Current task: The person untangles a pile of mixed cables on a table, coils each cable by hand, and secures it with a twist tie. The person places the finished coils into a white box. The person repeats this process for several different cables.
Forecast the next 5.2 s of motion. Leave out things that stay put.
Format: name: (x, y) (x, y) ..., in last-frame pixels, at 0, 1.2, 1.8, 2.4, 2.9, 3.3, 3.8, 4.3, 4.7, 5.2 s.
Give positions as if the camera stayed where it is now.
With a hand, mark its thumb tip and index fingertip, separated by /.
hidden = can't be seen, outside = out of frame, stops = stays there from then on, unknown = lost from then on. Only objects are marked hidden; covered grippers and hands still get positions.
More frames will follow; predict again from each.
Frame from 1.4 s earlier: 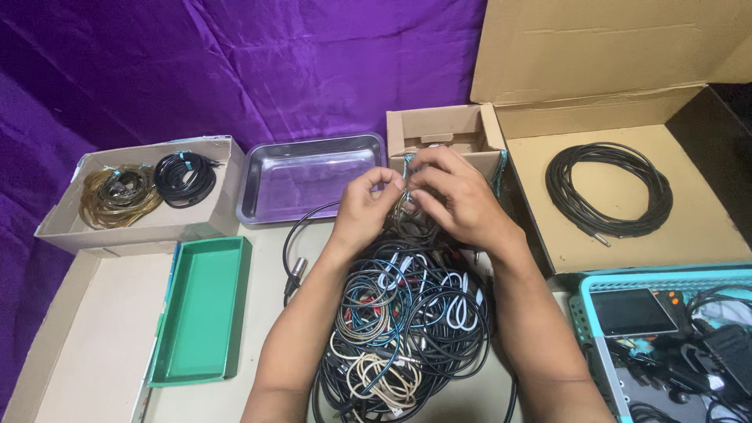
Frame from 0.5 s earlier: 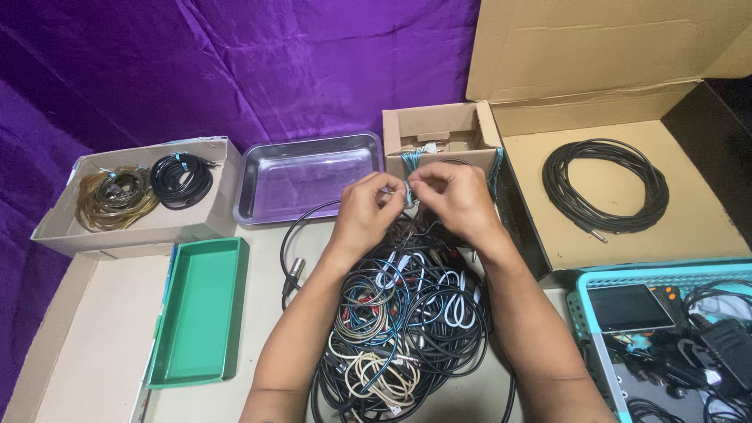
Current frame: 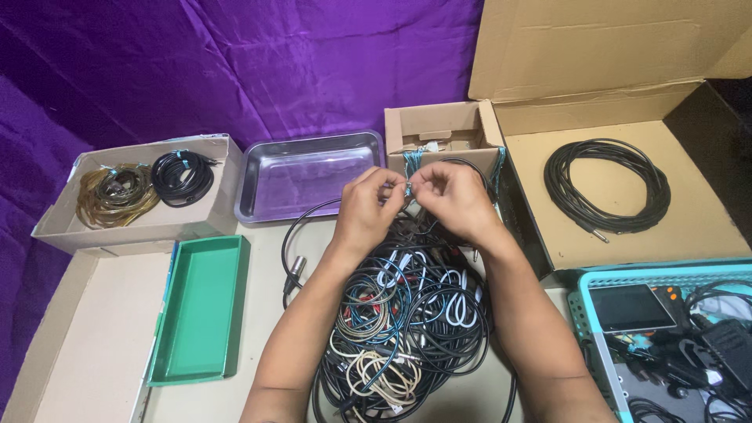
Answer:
coiled silvery-gold cable with blue ties: (410, 216) (409, 215) (410, 211) (416, 195) (412, 207) (306, 225) (241, 204) (257, 160) (264, 166) (268, 155)
left hand: (404, 187)/(402, 182) (403, 191)/(400, 181) (398, 193)/(395, 190) (383, 170)/(386, 154) (393, 177)/(408, 176) (305, 171)/(314, 179) (262, 181)/(271, 169) (260, 165)/(240, 159) (264, 167)/(249, 164) (281, 174)/(264, 166)
right hand: (417, 188)/(417, 185) (420, 177)/(419, 178) (421, 166)/(426, 169) (429, 171)/(416, 158) (438, 156)/(419, 153) (381, 194)/(366, 179) (312, 185)/(304, 172) (301, 161)/(302, 141) (293, 178)/(290, 157) (301, 184)/(295, 162)

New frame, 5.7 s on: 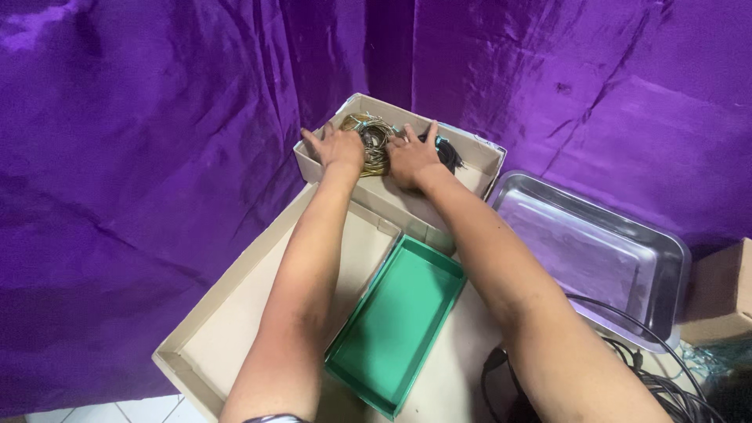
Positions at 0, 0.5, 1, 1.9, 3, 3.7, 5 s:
coiled silvery-gold cable with blue ties: (374, 135) (387, 149) (261, 141) stops
blue-grey audio cable: (427, 327) (427, 327) (427, 327) (427, 327) (536, 226) (551, 189) (575, 222)
left hand: (351, 144)/(349, 144) (376, 158)/(365, 154) (396, 133)/(391, 125) (481, 201)/(494, 196) (524, 233)/(540, 200) (507, 184)/(518, 177) (472, 148)/(467, 168)
right hand: (393, 170)/(391, 144) (416, 175)/(418, 147) (431, 154)/(424, 144) (489, 246)/(483, 229) (535, 241)/(531, 224) (578, 176)/(568, 181) (601, 177)/(598, 162)

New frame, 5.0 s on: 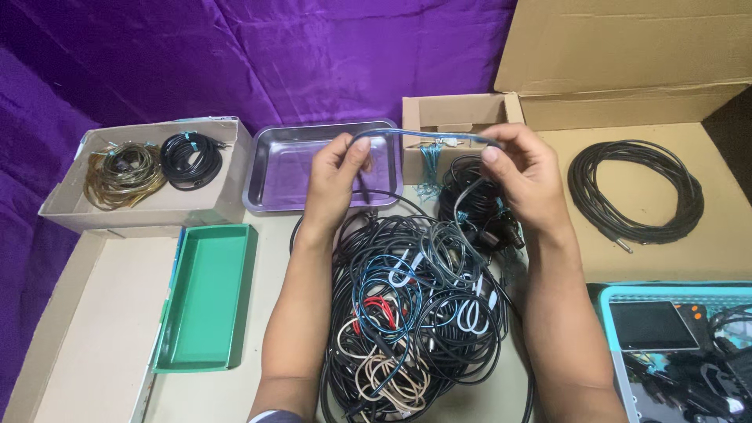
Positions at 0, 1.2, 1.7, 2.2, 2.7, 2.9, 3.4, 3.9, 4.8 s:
blue-grey audio cable: (452, 200) (425, 225) (418, 211) (422, 187) (439, 207) (452, 224) (436, 191) (398, 191) (407, 155)
left hand: (366, 142)/(368, 162) (381, 153)/(381, 136) (408, 178)/(417, 163) (397, 164)/(408, 163) (412, 176)/(423, 186) (429, 217)/(434, 240) (304, 134)/(327, 117) (378, 150)/(397, 168) (345, 150)/(387, 149)
right hand: (486, 152)/(482, 139) (404, 212)/(403, 208) (400, 207)/(405, 219) (384, 231)/(399, 221) (464, 139)/(454, 134) (472, 143)/(455, 144) (430, 203)/(432, 200) (432, 210)/(428, 200) (446, 176)/(444, 170)

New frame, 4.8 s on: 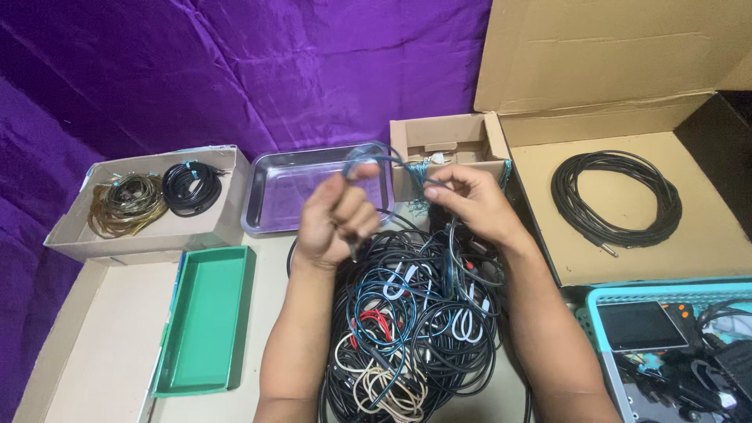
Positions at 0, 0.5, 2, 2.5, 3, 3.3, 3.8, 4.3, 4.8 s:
blue-grey audio cable: (394, 176) (349, 164) (319, 154) (374, 195) (415, 205) (426, 217) (335, 166) (348, 159) (386, 176)
left hand: (333, 173)/(372, 171) (299, 156)/(332, 126) (275, 155)/(296, 115) (365, 165)/(389, 145) (395, 188)/(428, 197) (399, 203)/(422, 233) (286, 157)/(325, 147) (332, 167)/(357, 163) (398, 192)/(403, 193)
right hand: (431, 194)/(429, 189) (419, 247)/(415, 224) (426, 238)/(424, 234) (434, 235)/(428, 227) (451, 177)/(440, 177) (440, 173)/(437, 168) (429, 196)/(434, 192) (412, 218)/(411, 230) (401, 233)/(405, 250)

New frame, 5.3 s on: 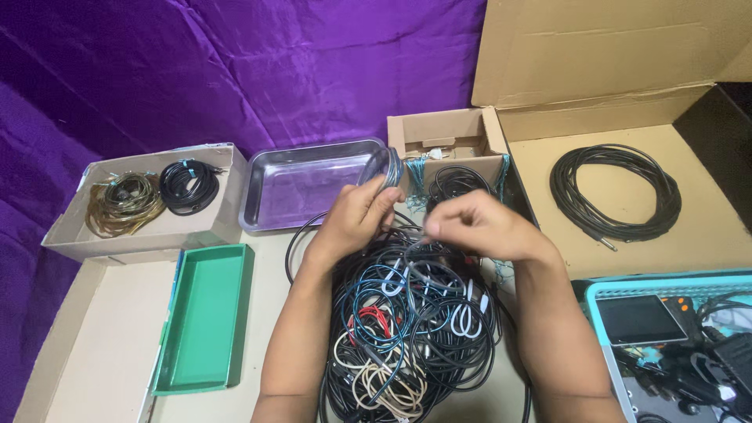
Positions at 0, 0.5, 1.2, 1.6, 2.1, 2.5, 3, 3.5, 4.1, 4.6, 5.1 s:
blue-grey audio cable: (385, 179) (417, 215) (347, 162) (324, 155) (289, 161) (306, 155) (353, 160) (402, 195) (404, 196) (352, 163) (346, 159)
left hand: (393, 188)/(398, 198) (399, 215)/(409, 241) (304, 155)/(332, 150) (288, 160)/(317, 151) (243, 157)/(261, 138) (276, 153)/(301, 142) (356, 168)/(370, 167) (393, 193)/(408, 201) (386, 188)/(393, 208) (305, 154)/(335, 161) (307, 149)/(334, 156)
right hand: (430, 230)/(425, 242) (444, 171)/(443, 194) (414, 225)/(416, 219) (430, 185)/(417, 178) (457, 268)/(419, 230) (441, 204)/(451, 205) (431, 228)/(435, 216) (433, 194)/(436, 187) (430, 177)/(442, 173) (410, 203)/(401, 190) (407, 226)/(405, 230)

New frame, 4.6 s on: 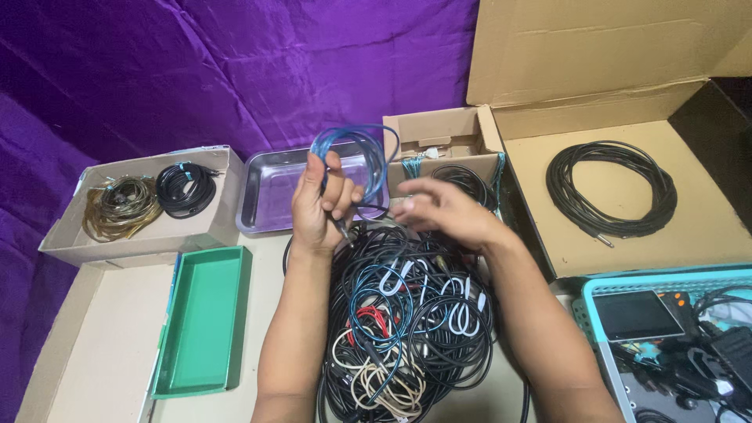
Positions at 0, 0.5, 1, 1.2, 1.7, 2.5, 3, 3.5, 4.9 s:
blue-grey audio cable: (350, 165) (344, 161) (394, 184) (404, 195) (380, 181) (331, 153) (400, 190) (418, 217) (400, 201)
left hand: (303, 156)/(333, 163) (305, 151)/(332, 158) (382, 178)/(394, 193) (397, 188)/(407, 206) (342, 165)/(377, 163) (336, 159)/(348, 144) (401, 191)/(415, 189) (413, 214)/(416, 217) (396, 193)/(402, 200)
right hand: (408, 204)/(399, 190) (404, 228)/(403, 231) (433, 182)/(425, 195) (442, 174)/(433, 188) (428, 169)/(421, 182) (404, 232)/(406, 236) (402, 218)/(407, 212) (425, 182)/(432, 181) (446, 179)/(410, 200)

